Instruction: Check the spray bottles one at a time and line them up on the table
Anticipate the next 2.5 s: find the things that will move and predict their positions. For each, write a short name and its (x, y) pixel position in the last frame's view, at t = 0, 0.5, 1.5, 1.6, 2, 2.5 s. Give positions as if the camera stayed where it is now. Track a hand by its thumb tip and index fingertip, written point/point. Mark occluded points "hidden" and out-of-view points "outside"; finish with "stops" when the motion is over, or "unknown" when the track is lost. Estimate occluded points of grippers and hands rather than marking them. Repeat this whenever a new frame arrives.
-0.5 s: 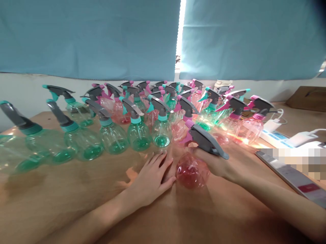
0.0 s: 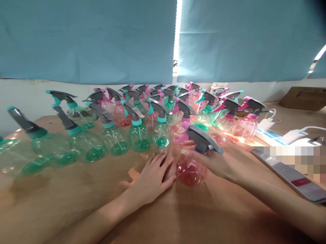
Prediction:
pink spray bottle with grey head: (194, 161) (201, 159) (203, 125) stops
left hand: (175, 176)/(174, 160) (173, 176)/(173, 160) (209, 172)/(209, 158) (209, 171)/(210, 157) (208, 171)/(210, 157) (208, 168)/(209, 157)
right hand: (183, 153)/(182, 142) (201, 163)/(207, 156) (199, 121)/(202, 118) (198, 120)/(201, 117) (199, 121)/(203, 118) (236, 120)/(237, 119)

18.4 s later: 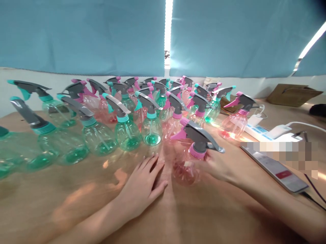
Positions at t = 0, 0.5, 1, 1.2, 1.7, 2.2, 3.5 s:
pink spray bottle with grey head: (191, 159) (202, 159) (237, 141) (226, 129) (216, 119) stops
pink spray bottle with grey head: (237, 120) (237, 120) (237, 120) (237, 120) (237, 120) (238, 112) (246, 135)
left hand: (165, 181)/(165, 163) (164, 179)/(165, 162) (201, 179)/(203, 167) (212, 174)/(213, 162) (213, 170)/(215, 158) (212, 169)/(216, 158) (216, 170)/(216, 153)
right hand: (182, 159)/(178, 156) (198, 171)/(198, 153) (236, 148)/(237, 136) (224, 132)/(230, 118) (213, 120)/(220, 111) (224, 121)/(226, 111) (261, 124)/(253, 123)

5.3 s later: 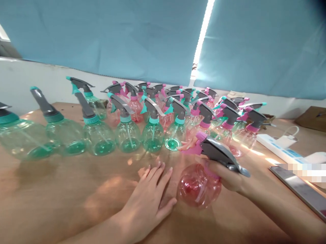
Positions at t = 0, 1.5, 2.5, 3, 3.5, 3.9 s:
right hand: (199, 159)/(208, 167) (194, 160)/(192, 151) (197, 160)/(193, 154) (195, 158)/(186, 149) (195, 156)/(194, 160) (200, 159)/(210, 166)

